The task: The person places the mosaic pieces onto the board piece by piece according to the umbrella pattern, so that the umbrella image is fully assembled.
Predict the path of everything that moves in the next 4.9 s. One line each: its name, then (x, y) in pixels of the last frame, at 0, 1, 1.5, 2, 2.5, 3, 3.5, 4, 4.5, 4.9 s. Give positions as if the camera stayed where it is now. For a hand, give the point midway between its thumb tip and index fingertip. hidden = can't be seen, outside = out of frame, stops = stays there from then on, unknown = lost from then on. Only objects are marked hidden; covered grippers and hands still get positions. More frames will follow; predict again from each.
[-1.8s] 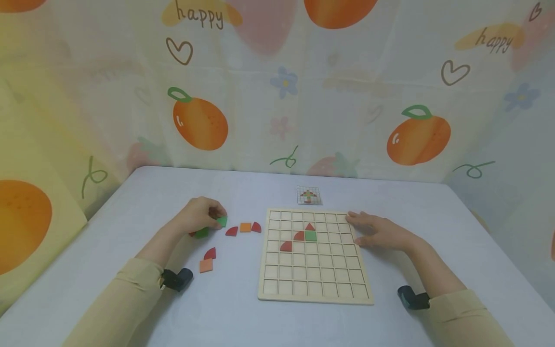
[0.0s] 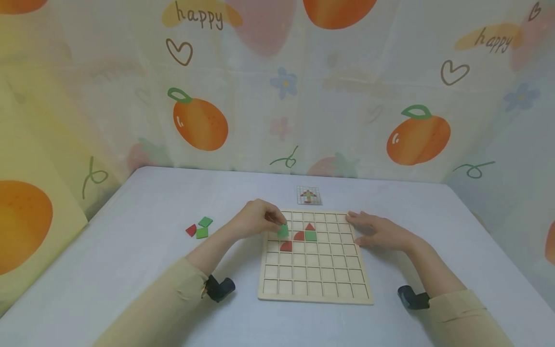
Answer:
green square tile: (283, 231) (298, 245) stops
left hand: (278, 227) (296, 240) (298, 241) (298, 242) (295, 238) (275, 218) (255, 206) (243, 212) (244, 222) (242, 225)

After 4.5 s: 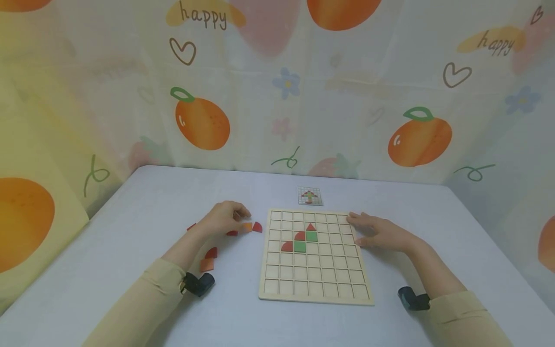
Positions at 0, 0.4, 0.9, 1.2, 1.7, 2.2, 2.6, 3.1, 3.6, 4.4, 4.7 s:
orange square tile: (247, 227) (247, 226) (246, 226) (247, 225) (258, 220) (278, 224) (298, 231) (312, 244) stops
left hand: (245, 222) (243, 225) (244, 225) (246, 223) (254, 217) (274, 219) (293, 227) (307, 238) stops

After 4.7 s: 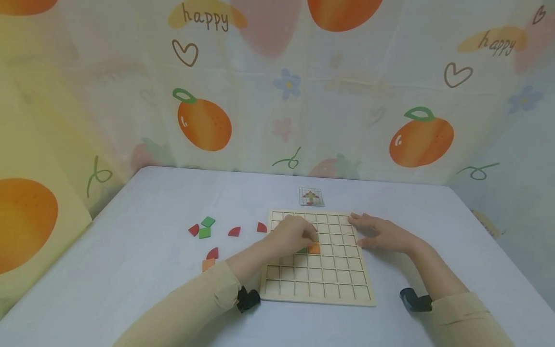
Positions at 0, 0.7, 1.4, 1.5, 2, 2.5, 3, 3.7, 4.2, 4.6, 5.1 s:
green square tile: (208, 222) (208, 222) (208, 222) (208, 222) (208, 222) (208, 222) (210, 220) (214, 219) (231, 216) (249, 220) (275, 229)
left hand: (309, 242) (287, 225) (222, 204) (215, 206) (206, 217) (204, 222) (206, 221) (211, 216) (226, 213) (246, 218) (271, 226)

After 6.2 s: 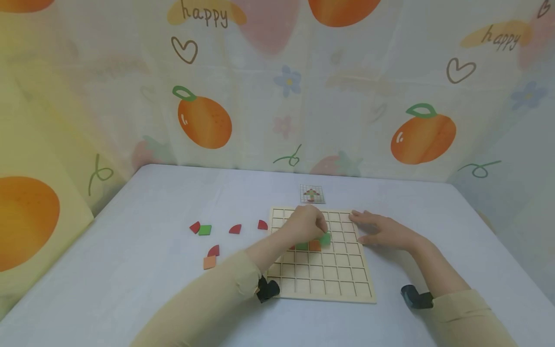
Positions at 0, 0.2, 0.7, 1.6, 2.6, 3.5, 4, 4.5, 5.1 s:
left hand: (318, 234) (320, 238) (322, 241) (322, 239) (286, 213) (253, 204) (255, 219) (258, 223) (257, 224)

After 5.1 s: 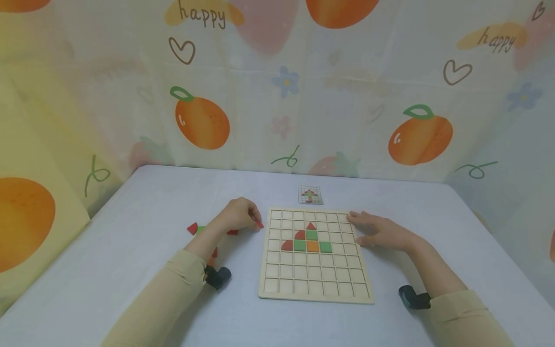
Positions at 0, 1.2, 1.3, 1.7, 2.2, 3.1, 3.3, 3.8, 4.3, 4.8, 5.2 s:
red quarter-circle tile: (259, 225) (273, 216) (277, 216) (291, 216) (312, 219) (325, 236) stops
left hand: (255, 225) (270, 214) (273, 213) (288, 211) (307, 215) (322, 230) (321, 231) (321, 232) (322, 231) (318, 225) (290, 212)

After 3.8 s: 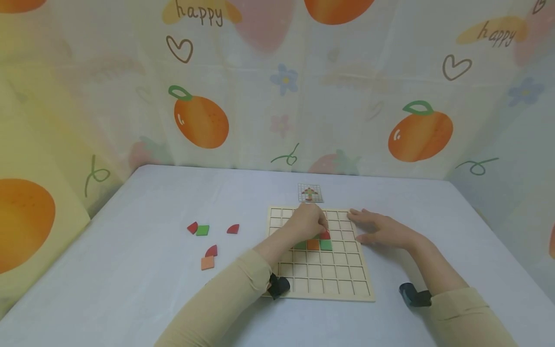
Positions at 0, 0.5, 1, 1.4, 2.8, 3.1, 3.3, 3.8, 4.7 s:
red quarter-circle tile: (233, 229) (233, 229) (233, 229) (233, 229) (235, 227) (235, 228) (236, 228) (239, 226) (266, 217)
left hand: (321, 230) (322, 229) (317, 223) (290, 210) (233, 227) (232, 229) (233, 229) (235, 228) (263, 217)

